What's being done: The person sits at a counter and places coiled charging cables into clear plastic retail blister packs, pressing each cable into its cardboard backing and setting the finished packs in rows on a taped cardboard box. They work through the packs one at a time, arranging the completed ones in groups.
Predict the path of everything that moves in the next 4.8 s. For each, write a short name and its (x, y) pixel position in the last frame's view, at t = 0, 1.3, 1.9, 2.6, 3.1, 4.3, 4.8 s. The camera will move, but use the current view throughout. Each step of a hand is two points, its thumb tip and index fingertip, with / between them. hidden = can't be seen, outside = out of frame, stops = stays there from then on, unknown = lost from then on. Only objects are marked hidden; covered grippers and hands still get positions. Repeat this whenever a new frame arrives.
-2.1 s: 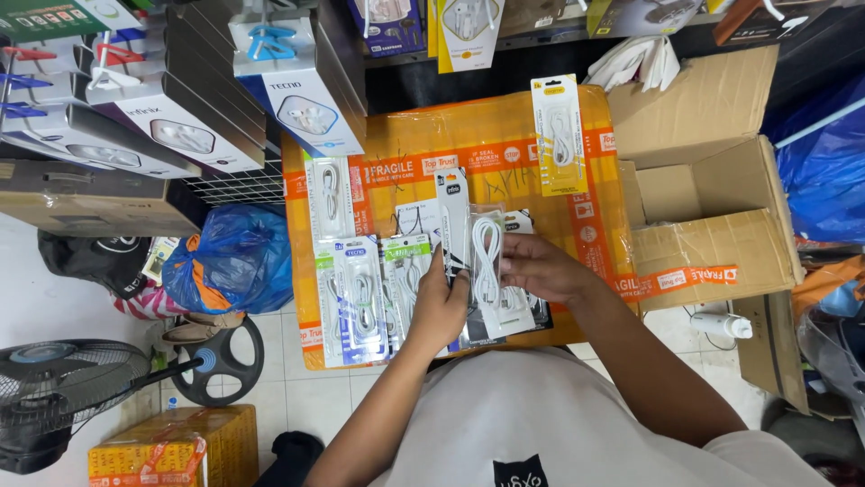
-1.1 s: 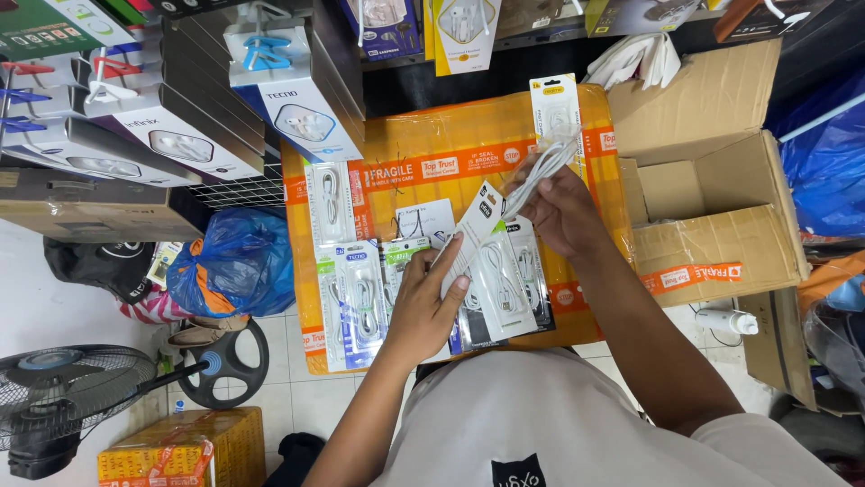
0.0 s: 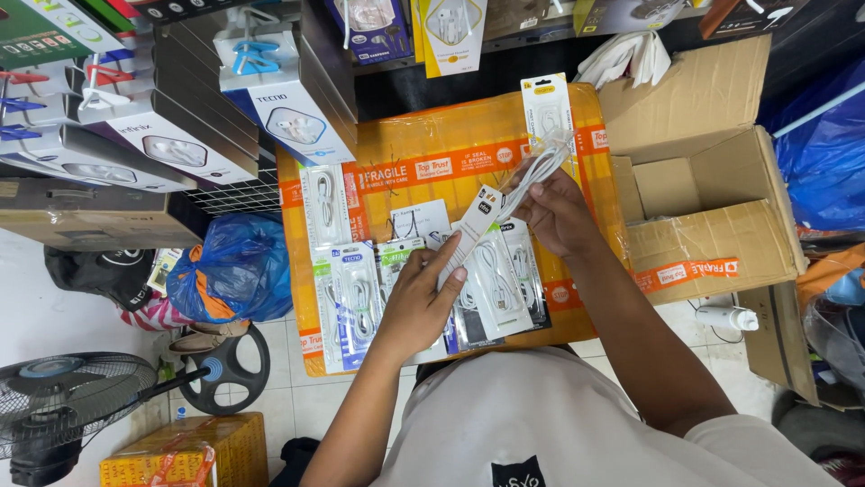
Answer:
black and white Infinix cable pack card: (469, 234) (468, 210) (486, 176) (523, 134) (525, 136) (519, 152) (519, 152)
white cable in clear blister: (534, 179) (472, 227) (490, 175) (528, 134) (529, 137) (532, 151) (532, 151)
left hand: (462, 270)/(456, 238) (461, 244)/(453, 213) (460, 241)/(445, 216) (480, 281)/(462, 254) (482, 284)/(465, 257) (490, 304)/(470, 267) (493, 308)/(474, 270)
right hand: (535, 186)/(525, 166) (459, 260)/(449, 233) (489, 207)/(497, 180) (520, 159)/(546, 135) (532, 145)/(560, 121) (514, 217)/(531, 194) (481, 263)/(498, 234)

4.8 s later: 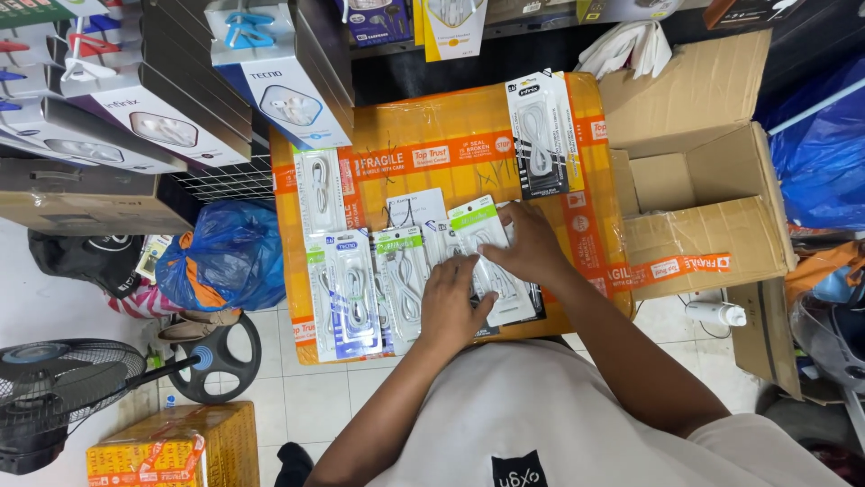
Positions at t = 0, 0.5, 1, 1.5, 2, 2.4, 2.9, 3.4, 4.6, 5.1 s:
green and white Alibaba cable pack card: (491, 261) (490, 247) (450, 242) (435, 235) (437, 218) (443, 227) (452, 233) (463, 228) (468, 225) (473, 207)
white cable in clear blister: (492, 266) (492, 251) (463, 243) (481, 233) (495, 202) (507, 172) (518, 160) (516, 157) (516, 163) (488, 189)
left hand: (493, 296)/(474, 257) (488, 275)/(453, 234) (469, 264)/(460, 240) (448, 263)/(442, 228) (443, 260)/(437, 229) (446, 272)/(438, 237) (454, 282)/(438, 238) (465, 272)/(445, 231) (469, 272)/(449, 224) (472, 257)/(452, 208)
right hand: (481, 250)/(498, 221) (497, 225)/(504, 203) (479, 226)/(492, 215) (476, 223)/(467, 214) (530, 173)/(489, 171) (523, 160)/(509, 139) (525, 160)/(518, 139) (518, 172)/(511, 135) (515, 194)/(505, 166) (471, 240)/(461, 208)

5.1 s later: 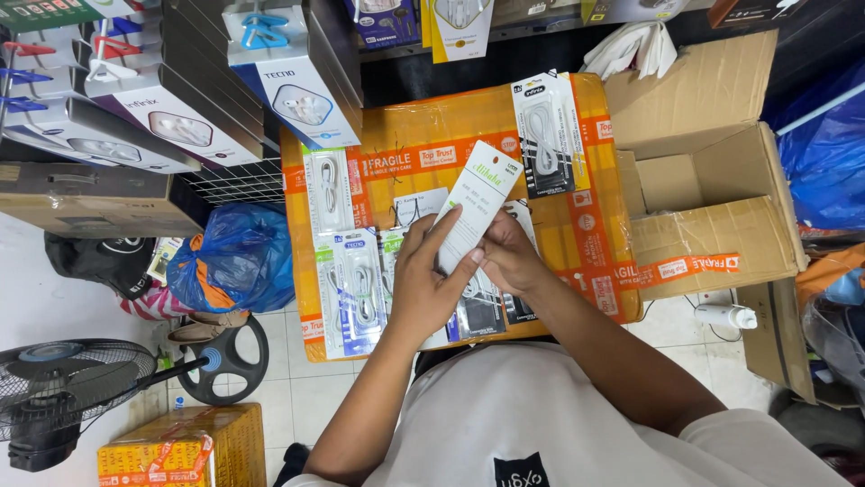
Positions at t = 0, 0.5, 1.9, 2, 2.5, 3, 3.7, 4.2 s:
green and white Alibaba cable pack card: (478, 207) (464, 203) (520, 137) stops
white cable in clear blister: (493, 191) (467, 214) (519, 142) stops
black and white Infinix cable pack card: (519, 291) (519, 291) (519, 291) (519, 291) (533, 247) (548, 242) (628, 179) (607, 204)
white cable in clear blister: (522, 268) (522, 268) (522, 268) (522, 268) (524, 264) (536, 261) (550, 220) (593, 217)
left hand: (478, 256)/(458, 208) (450, 241)/(438, 212) (497, 307)/(495, 273) (501, 308)/(501, 269) (502, 315)/(501, 274) (504, 295)/(498, 265) (519, 260)/(509, 243) (505, 264)/(485, 235)
right hand: (476, 241)/(466, 209) (463, 236)/(468, 190) (521, 235)/(538, 216) (528, 254)/(547, 233) (521, 264)/(528, 248) (533, 259)/(534, 249) (521, 245)/(527, 222) (566, 216)/(545, 208)

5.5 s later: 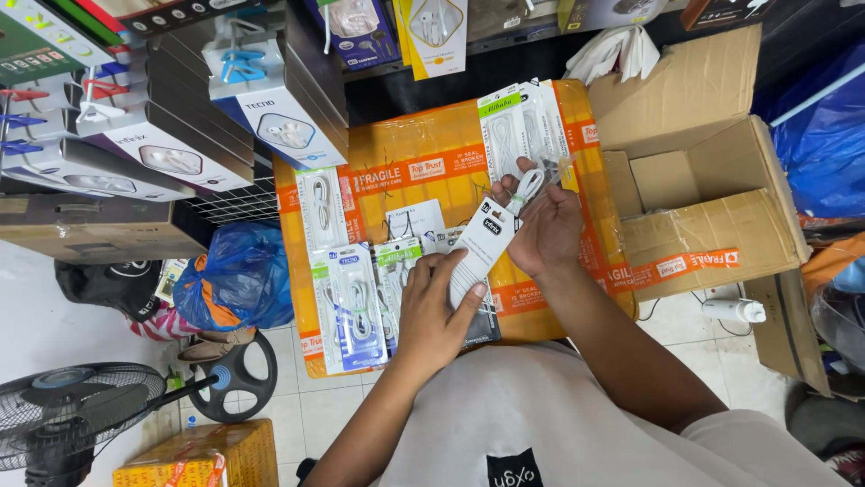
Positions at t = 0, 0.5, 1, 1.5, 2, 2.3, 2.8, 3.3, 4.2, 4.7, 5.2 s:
black and white Infinix cable pack card: (478, 252) (477, 245) (470, 242) (467, 234) (436, 236) (423, 249) (471, 150) (473, 141) (479, 151) stops
white cable in clear blister: (526, 192) (514, 200) (489, 213) (466, 225) (443, 237) (429, 249) (473, 143) (473, 143) (476, 158) stops
black and white Infinix cable pack card: (476, 318) (476, 318) (476, 318) (476, 318) (476, 318) (476, 318) (476, 318) (476, 318) (444, 292) (452, 286) (440, 281)
white cable in clear blister: hidden hidden hidden hidden hidden hidden (442, 281) (442, 281) (451, 285) (464, 278) (455, 268)
left hand: (482, 286)/(462, 252) (483, 281)/(460, 244) (476, 279)/(453, 239) (470, 270)/(450, 233) (418, 242)/(433, 223) (402, 247)/(419, 234) (445, 288)/(442, 272) (452, 297)/(447, 283) (447, 312)/(442, 281) (437, 305)/(435, 289) (468, 292)/(464, 258)
right hand: (553, 182)/(521, 164) (526, 206)/(494, 178) (502, 233)/(489, 202) (467, 262)/(459, 238) (441, 272)/(452, 228) (435, 287)/(442, 221) (470, 182)/(466, 144) (464, 181)/(465, 144) (461, 281)/(468, 264) (477, 267)/(485, 246) (472, 273)/(491, 226)

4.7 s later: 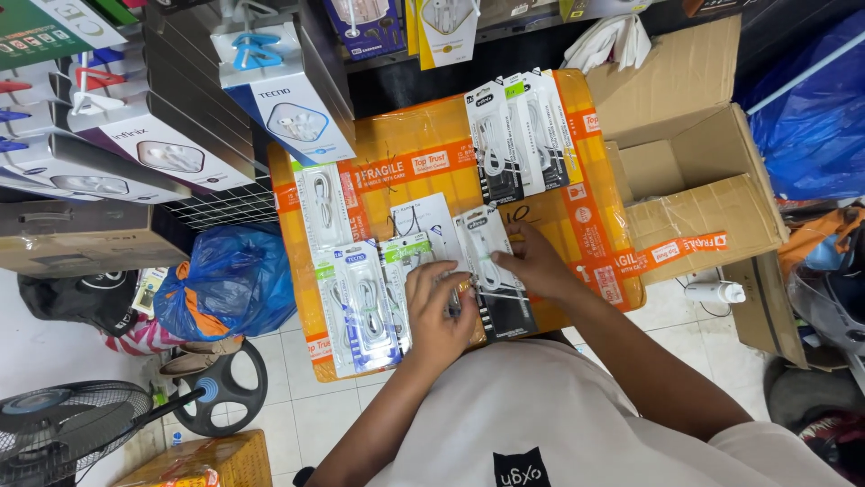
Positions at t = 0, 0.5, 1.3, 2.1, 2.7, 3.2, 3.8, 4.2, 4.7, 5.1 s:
black and white Infinix cable pack card: (493, 271) (507, 260) (470, 274) (482, 236) (521, 246) (520, 238) (521, 231) (506, 228) (492, 223) (485, 216)
white cable in clear blister: (487, 266) (488, 255) (494, 265) (533, 228) (558, 192) (555, 190) (551, 197) (523, 210) (486, 226) (480, 222)
left hand: (467, 293)/(465, 277) (498, 279)/(491, 246) (464, 284)/(459, 254) (474, 276)/(471, 249) (499, 295)/(491, 247) (506, 289)/(491, 240) (512, 282)/(498, 232) (505, 272)/(488, 227) (480, 258)/(473, 223) (472, 256)/(469, 220)
right hand: (496, 256)/(502, 235) (502, 260)/(518, 212) (483, 256)/(476, 241) (572, 200)/(531, 187) (582, 187)/(557, 158) (574, 191)/(550, 162) (548, 206)/(526, 182) (517, 230)/(502, 208) (492, 225)/(485, 193) (488, 215)/(482, 186)

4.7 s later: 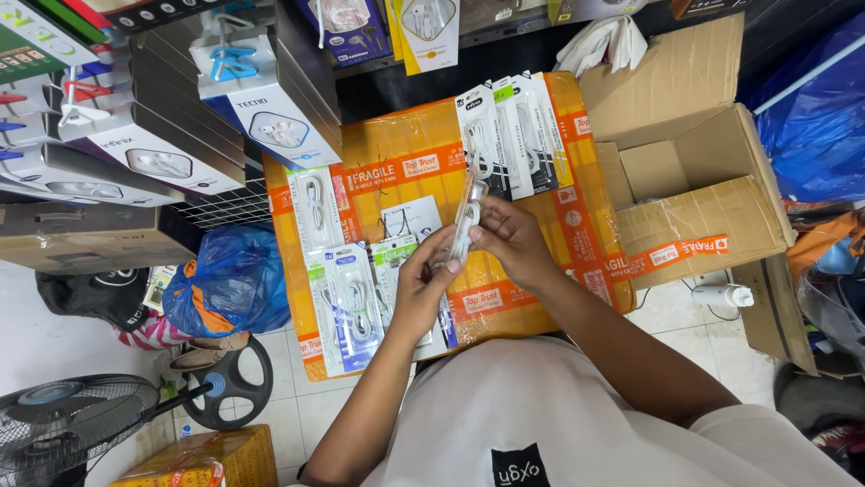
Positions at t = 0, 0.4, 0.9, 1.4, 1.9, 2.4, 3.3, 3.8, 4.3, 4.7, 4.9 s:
black and white Infinix cable pack card: (465, 230) (458, 223) (443, 235) (438, 239) (438, 243) (432, 244) (446, 146) (447, 157) stops
white cable in clear blister: (466, 231) (460, 228) (450, 239) (445, 257) (443, 262) (442, 260) (444, 203) (446, 175) stops
green and white Alibaba cable pack: (392, 277) (392, 277) (392, 277) (392, 277) (392, 277) (392, 277) (392, 277) (395, 301) (406, 297) stops
left hand: (459, 264)/(454, 228) (451, 262)/(449, 225) (436, 245)/(441, 222) (433, 244)/(439, 222) (427, 243)/(436, 223) (418, 236)/(425, 225) (416, 303)/(414, 288) (379, 308)/(370, 285) (402, 339)/(386, 311) (400, 344)/(388, 313) (402, 348)/(392, 318)
right hand: (472, 231)/(467, 199) (468, 221)/(463, 192) (452, 241)/(453, 216) (446, 262)/(451, 234) (445, 273)/(450, 239) (443, 267)/(449, 221) (437, 181)/(439, 137) (417, 242)/(430, 224) (415, 306)/(428, 295) stops

